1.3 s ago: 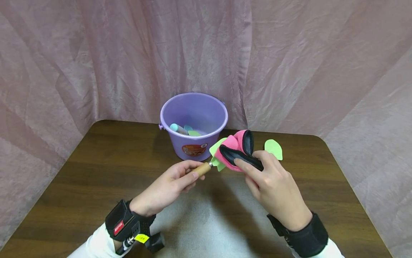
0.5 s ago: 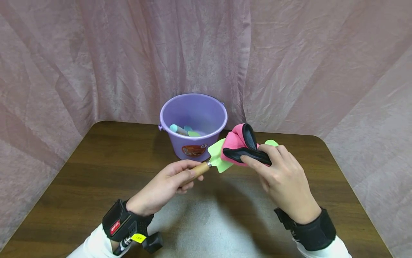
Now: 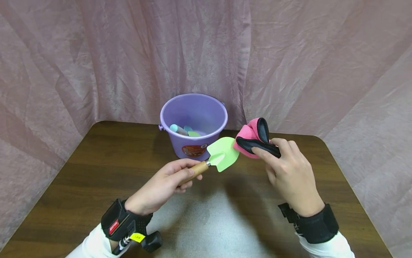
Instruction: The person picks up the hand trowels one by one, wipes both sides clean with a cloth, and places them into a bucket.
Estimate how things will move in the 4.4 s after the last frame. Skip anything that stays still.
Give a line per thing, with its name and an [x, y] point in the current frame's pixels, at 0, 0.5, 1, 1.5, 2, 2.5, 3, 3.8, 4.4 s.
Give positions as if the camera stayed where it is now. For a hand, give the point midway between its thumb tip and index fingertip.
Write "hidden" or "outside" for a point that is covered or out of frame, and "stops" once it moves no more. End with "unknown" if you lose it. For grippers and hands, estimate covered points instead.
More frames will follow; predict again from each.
pink cloth with black trim: [255, 139] [259, 138] [254, 142] [242, 149] [231, 154] [237, 151] [253, 142] [252, 143] [237, 152]
right hand: [260, 153] [262, 151] [257, 155] [244, 162] [233, 169] [240, 164] [256, 156] [255, 157] [240, 166]

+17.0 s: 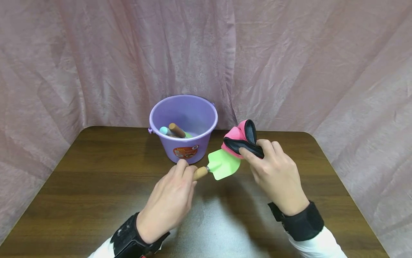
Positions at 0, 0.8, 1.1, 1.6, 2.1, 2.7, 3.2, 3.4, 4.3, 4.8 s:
pink cloth with black trim: [242, 140] [253, 135] [242, 140] [226, 150] [223, 152] [230, 149] [244, 141] [249, 140] [231, 149] [225, 153]
right hand: [245, 151] [256, 148] [245, 153] [229, 162] [227, 166] [234, 162] [247, 154] [252, 152] [233, 163] [228, 166]

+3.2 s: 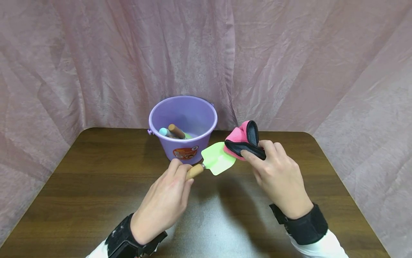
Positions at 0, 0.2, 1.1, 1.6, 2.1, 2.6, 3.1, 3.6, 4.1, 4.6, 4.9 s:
pink cloth with black trim: [243, 142] [248, 140] [230, 149] [224, 154] [222, 154] [232, 150] [242, 143] [242, 142] [226, 154] [220, 156] [224, 156]
right hand: [247, 155] [252, 153] [232, 163] [227, 167] [227, 168] [236, 162] [247, 156] [248, 153] [233, 164] [226, 170] [229, 168]

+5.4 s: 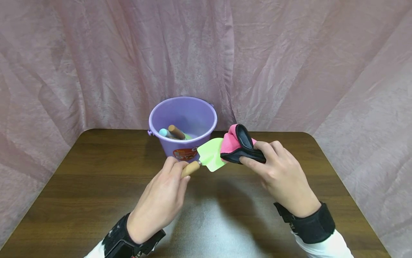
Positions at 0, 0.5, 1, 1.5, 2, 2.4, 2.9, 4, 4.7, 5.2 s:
green square trowel with wooden handle: [201, 163] [203, 165] [207, 171] [210, 174] [210, 174] [208, 171] [205, 169] [203, 165] [211, 172] [215, 175]
pink cloth with black trim: [239, 145] [248, 141] [241, 143] [227, 152] [220, 155] [229, 151] [244, 142] [236, 149] [224, 153] [229, 150]
left hand: [187, 172] [189, 174] [193, 180] [196, 183] [196, 182] [193, 180] [191, 177] [191, 172] [197, 183] [200, 185]
right hand: [247, 158] [255, 152] [247, 154] [231, 165] [225, 170] [235, 164] [250, 154] [242, 163] [229, 167] [233, 163]

